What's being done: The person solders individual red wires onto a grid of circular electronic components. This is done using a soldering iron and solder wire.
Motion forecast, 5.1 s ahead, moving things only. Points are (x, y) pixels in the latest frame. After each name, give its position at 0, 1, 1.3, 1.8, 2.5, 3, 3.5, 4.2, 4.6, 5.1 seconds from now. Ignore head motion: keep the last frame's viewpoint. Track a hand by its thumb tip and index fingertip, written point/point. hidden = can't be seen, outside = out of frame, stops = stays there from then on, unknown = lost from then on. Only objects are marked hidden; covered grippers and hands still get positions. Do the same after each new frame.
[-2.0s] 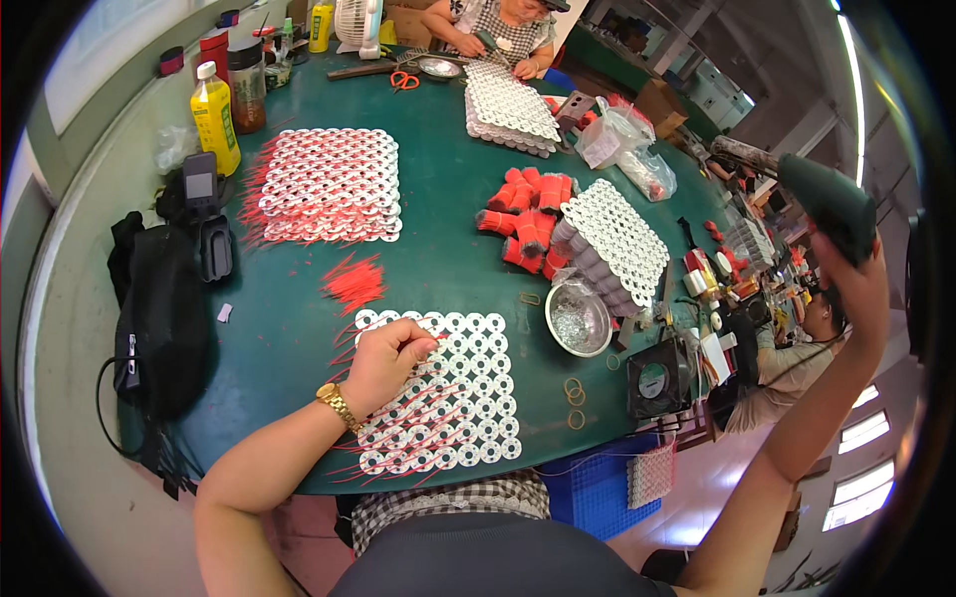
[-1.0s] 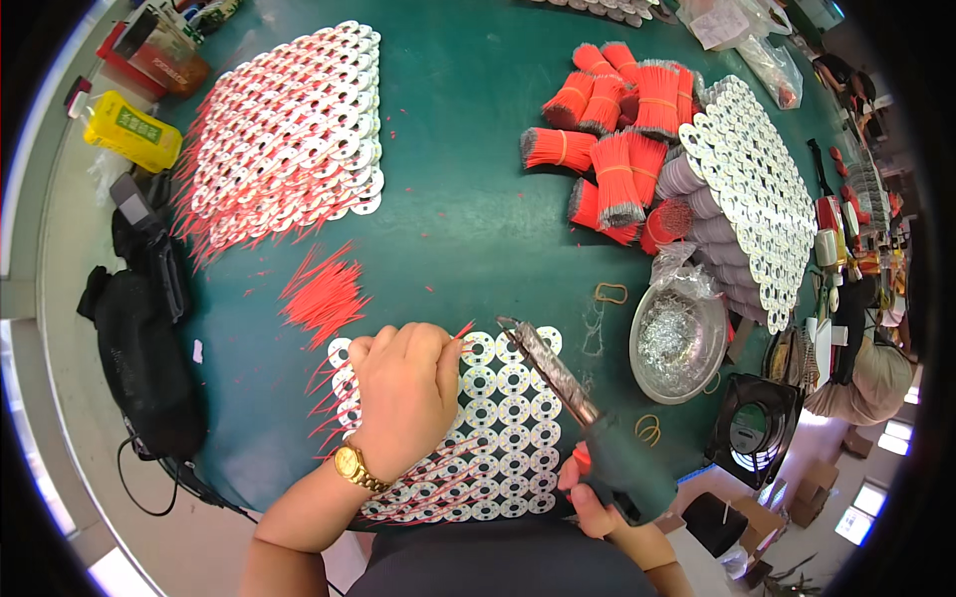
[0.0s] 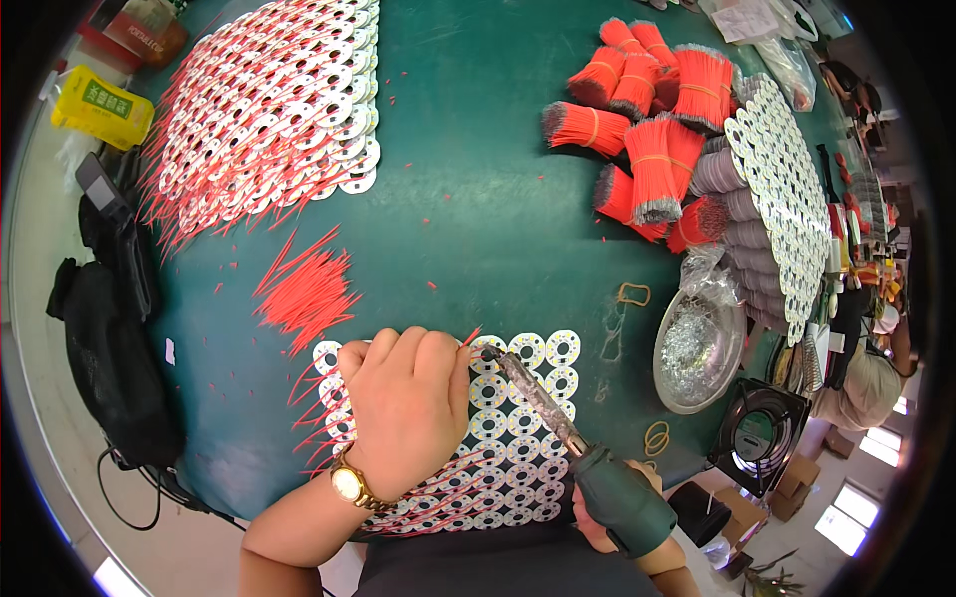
dark green soldering gun: (597, 475) (638, 458) (616, 468) (601, 469) (609, 469) (603, 472) (592, 473) (584, 474) (592, 477) (605, 487)
small bunch of red wires: (469, 339) (407, 329) (476, 354) (478, 356) (477, 356) (470, 386) (467, 374) (472, 369) (472, 371) (480, 395)
left hand: (456, 349)/(451, 360) (406, 350)/(388, 360) (471, 362)/(458, 372) (471, 368)/(459, 377) (472, 364)/(459, 375) (450, 401)/(448, 395) (459, 386)/(449, 395) (459, 382)/(453, 392) (458, 380)/(454, 391) (465, 401)/(456, 412)
right hand: (584, 492)/(575, 477) (582, 505)/(596, 462) (570, 518)/(575, 487) (562, 518)/(571, 483) (570, 512)/(582, 487) (574, 511)/(577, 496) (555, 519)/(565, 487) (552, 519)/(555, 500) (559, 513)/(566, 504) (567, 522)/(572, 488)

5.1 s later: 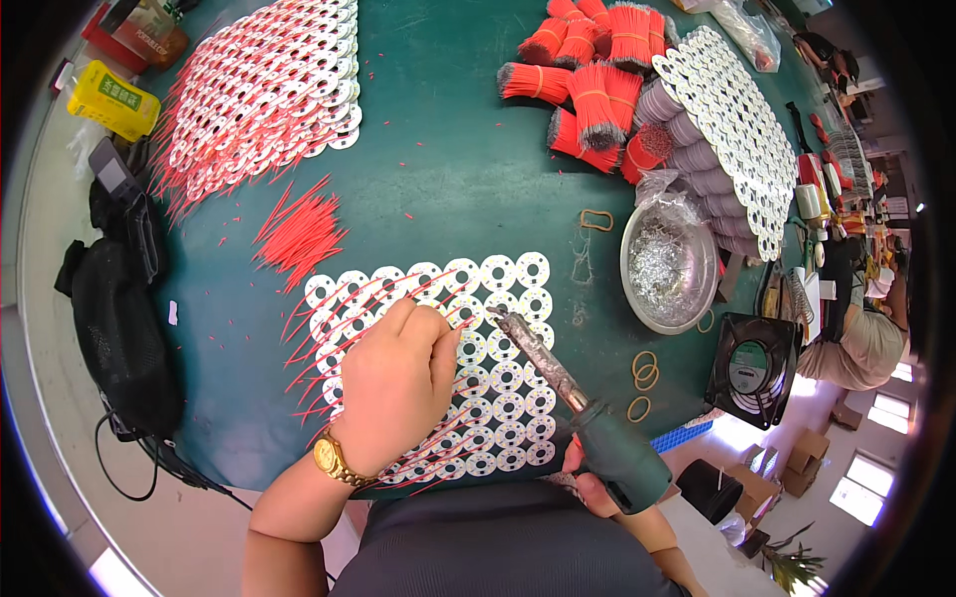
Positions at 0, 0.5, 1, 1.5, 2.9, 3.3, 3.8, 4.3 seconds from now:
dark green soldering gun: (600, 431) (589, 425) (594, 423) (617, 441) (577, 447) (578, 447) (599, 442) (595, 433)
small bunch of red wires: (460, 325) (459, 321) (461, 323) (442, 332) (452, 346) (454, 344) (448, 344) hidden
left hand: (446, 333)/(438, 342) (446, 330)/(436, 343) (449, 329)/(439, 341) (439, 343)/(425, 348) (443, 353)/(426, 364) (446, 353)/(432, 361) (444, 352)/(427, 359) (310, 257)/(302, 256)
right hand: (565, 471)/(566, 435) (557, 480)/(558, 447) (561, 478)/(562, 456) (572, 498)/(578, 443) (543, 502)/(536, 480) (543, 507)/(546, 484) (576, 517)/(563, 445) (571, 499)/(561, 440)

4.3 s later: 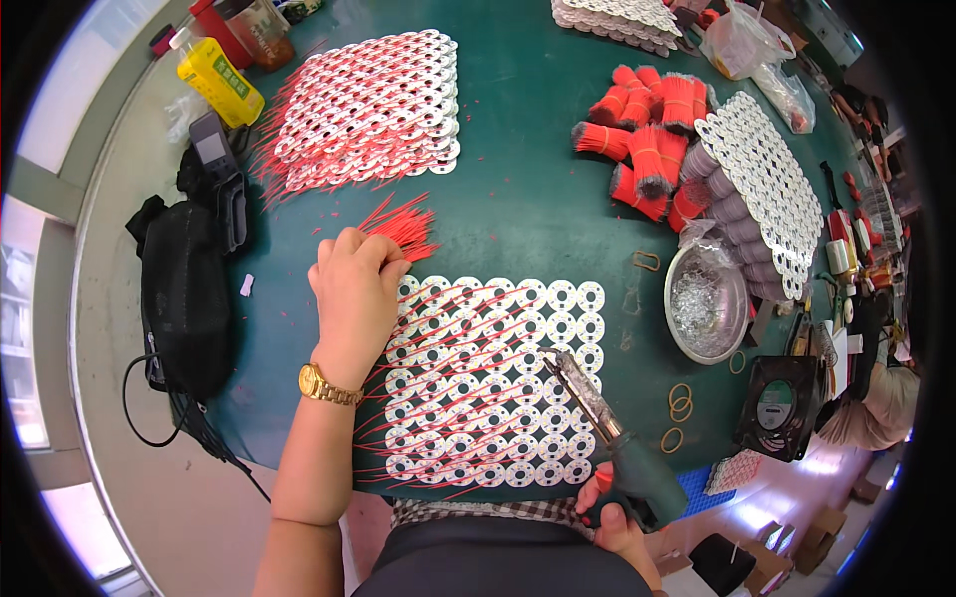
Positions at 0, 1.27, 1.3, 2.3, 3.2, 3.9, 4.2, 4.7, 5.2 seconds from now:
dark green soldering gun: (630, 458) (609, 475) (609, 475) (604, 472) (638, 458) (637, 414) (628, 431) (621, 443) (631, 441)
few thin red wires: (400, 251) (517, 366) (516, 366) (519, 363) (478, 350) (539, 307) stops
left hand: (396, 262)/(390, 259) (501, 373)/(494, 375) (501, 373)/(493, 376) (505, 372)/(497, 375) (473, 351)/(459, 350) (534, 310)/(518, 311) stops
right hand: (601, 518)/(596, 466) (579, 510)/(582, 499) (578, 510)/(583, 497) (576, 511)/(580, 508) (600, 503)/(621, 461) (612, 459)/(617, 444) (596, 476)/(611, 435) (593, 486)/(610, 449) (614, 473)/(613, 457)

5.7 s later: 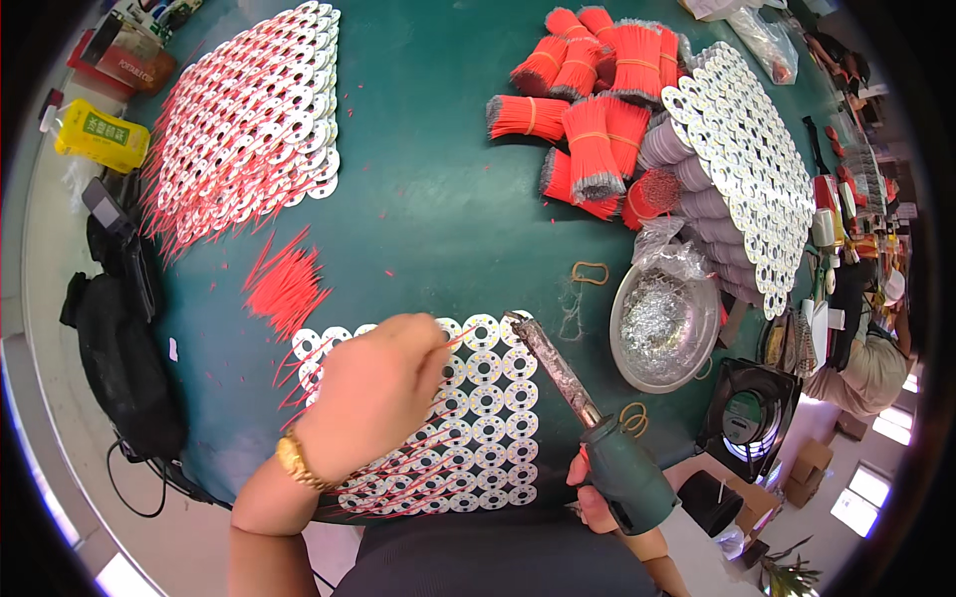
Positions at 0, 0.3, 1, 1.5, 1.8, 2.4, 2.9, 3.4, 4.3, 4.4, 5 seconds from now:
dark green soldering gun: (608, 445) (616, 444) (595, 450) (595, 448) (615, 435) (602, 425) (585, 427) (580, 434) (596, 437) (597, 441) (577, 461)
few thin red wires: (456, 340) (464, 330) (480, 338) (482, 337) hidden hidden hidden hidden hidden hidden hidden
small bunch of red wires: hidden hidden hidden hidden hidden hidden hidden (247, 251) (456, 359) (446, 360) (436, 376)
left hand: (430, 345)/(423, 349) (460, 350)/(457, 353) (460, 347)/(463, 353) (462, 345)/(465, 351) (457, 341)/(453, 351) (279, 272)/(269, 258) (271, 272)/(267, 270) (243, 258)/(239, 252) (442, 372)/(440, 369) (432, 372)/(429, 371) (426, 390)/(418, 392)
right hand: (569, 489)/(578, 446) (574, 492)/(583, 445) (559, 509)/(562, 473) (567, 486)/(574, 480) (568, 491)/(568, 477) (568, 474)/(569, 456) (560, 476)/(562, 455) (556, 479)/(564, 456) (562, 481)/(570, 472) (563, 483)/(570, 473) (552, 493)/(554, 468)

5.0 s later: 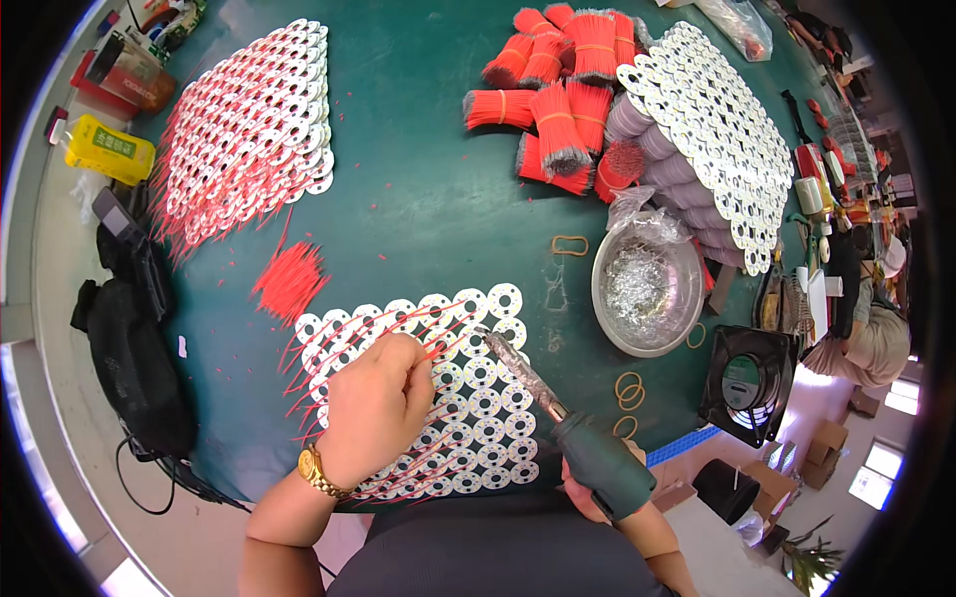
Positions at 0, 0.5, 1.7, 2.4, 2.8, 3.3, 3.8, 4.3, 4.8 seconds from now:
dark green soldering gun: (580, 439) (577, 444) (600, 446) (589, 452) (595, 452) (600, 466) (589, 458) (596, 458) (603, 453)
small bunch of red wires: (433, 352) (436, 352) (462, 339) (470, 340) stops
left hand: (424, 366)/(416, 368) (424, 362)/(420, 365) (457, 350)/(451, 358) (460, 350)/(457, 358) stops
right hand: (557, 473)/(557, 446) (553, 488)/(561, 455) (572, 480)/(572, 463) (560, 489)/(569, 454) (567, 488)/(572, 459) (567, 493)/(576, 459) (565, 489)/(579, 456) (568, 487)/(582, 464) (569, 494)/(580, 466)

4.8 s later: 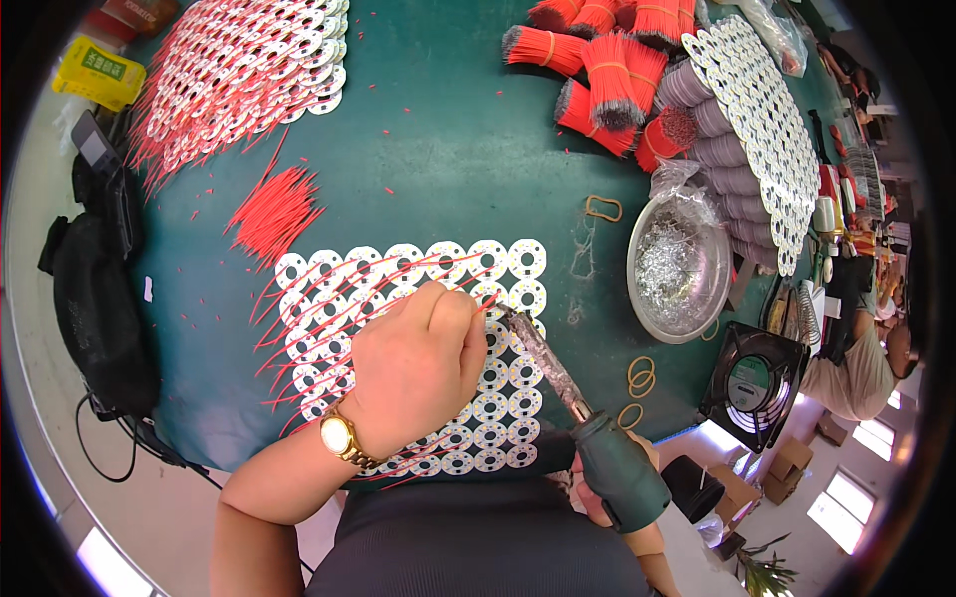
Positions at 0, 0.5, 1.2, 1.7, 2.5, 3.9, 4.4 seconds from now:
dark green soldering gun: (602, 442) (616, 432) (631, 423) (593, 423) (585, 427) (594, 430) (592, 430)
small bunch of red wires: (487, 303) (488, 304) (493, 321) (499, 344) (495, 345) (500, 361) (500, 357)
left hand: (473, 312)/(467, 319) (477, 319)/(466, 317) (471, 336)/(471, 332) (467, 356)/(476, 340) (463, 355)/(470, 339) (464, 368)/(477, 359) (469, 364)/(476, 351)
right hand: (562, 482)/(577, 453) (569, 488)/(575, 452) (587, 492)/(592, 421) (552, 484)/(554, 445) (546, 486)/(552, 447) (555, 488)/(557, 447) (558, 485)/(563, 463)

